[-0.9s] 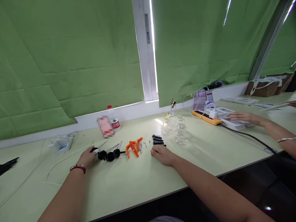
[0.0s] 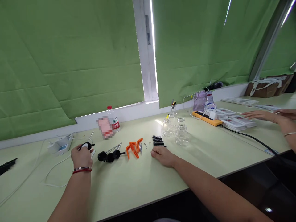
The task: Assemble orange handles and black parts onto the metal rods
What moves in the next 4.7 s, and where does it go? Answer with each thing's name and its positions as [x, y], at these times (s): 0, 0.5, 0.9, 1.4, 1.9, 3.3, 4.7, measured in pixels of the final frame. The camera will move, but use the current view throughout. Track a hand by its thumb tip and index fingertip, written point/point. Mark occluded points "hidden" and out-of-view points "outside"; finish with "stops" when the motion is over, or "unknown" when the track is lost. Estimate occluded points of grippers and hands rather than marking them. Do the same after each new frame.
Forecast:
black pump cap with metal rod: [87, 146] [130, 161] [130, 161] [130, 161] [128, 162] [132, 160] [132, 159]
left hand: [89, 145]/[87, 142] [135, 160]/[135, 157] [139, 164]/[135, 162] [138, 163]/[135, 162] [137, 165]/[135, 162] [138, 162]/[137, 161] [138, 162]/[138, 161]
right hand: [152, 152]/[155, 158] [152, 153]/[154, 158] [155, 149]/[153, 150] [150, 143]/[150, 144] [152, 150]/[148, 151] [151, 155]/[151, 154] [152, 155]/[152, 152]

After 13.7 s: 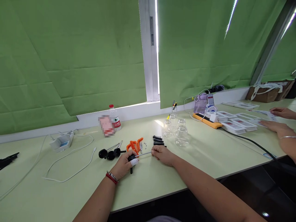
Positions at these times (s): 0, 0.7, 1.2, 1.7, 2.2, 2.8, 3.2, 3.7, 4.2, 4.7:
black pump cap with metal rod: [133, 157] [92, 148] [99, 152] [100, 153] stops
left hand: [138, 159]/[138, 158] [97, 146]/[95, 144] [101, 149]/[101, 149] [102, 148]/[103, 149] unknown
right hand: [152, 152]/[153, 155] [151, 152]/[153, 156] [151, 153]/[154, 156] [151, 153]/[154, 157] [151, 154]/[153, 156] [151, 154]/[154, 157] [161, 139]/[160, 139] [158, 143]/[164, 137] [157, 151]/[164, 139] [160, 150]/[166, 138]

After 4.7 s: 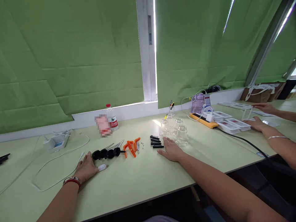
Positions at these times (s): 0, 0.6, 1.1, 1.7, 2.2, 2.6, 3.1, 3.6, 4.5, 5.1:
black plastic tube: [158, 147] [158, 147] [158, 147] [158, 147] [158, 147] [157, 147] [156, 147] [148, 161] [137, 164] [136, 159]

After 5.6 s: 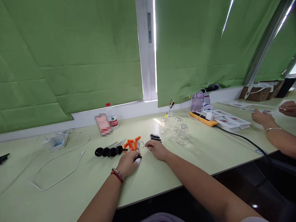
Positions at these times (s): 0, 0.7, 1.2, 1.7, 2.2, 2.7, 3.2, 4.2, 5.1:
small metal spring: hidden [154, 147] [153, 147] [153, 147] [155, 144] [155, 146] [154, 148] hidden [153, 153]
left hand: [138, 159]/[141, 156] [139, 157]/[140, 155] [142, 159]/[142, 154] [144, 159]/[144, 153] [142, 158]/[143, 150] [143, 158]/[141, 159] stops
right hand: [150, 147]/[145, 147] [154, 148]/[150, 148] [153, 148]/[149, 148] [153, 148]/[149, 147] [155, 144]/[150, 142] [156, 146]/[152, 147] [153, 149]/[151, 152] [144, 151]/[142, 153] [157, 147]/[154, 147]

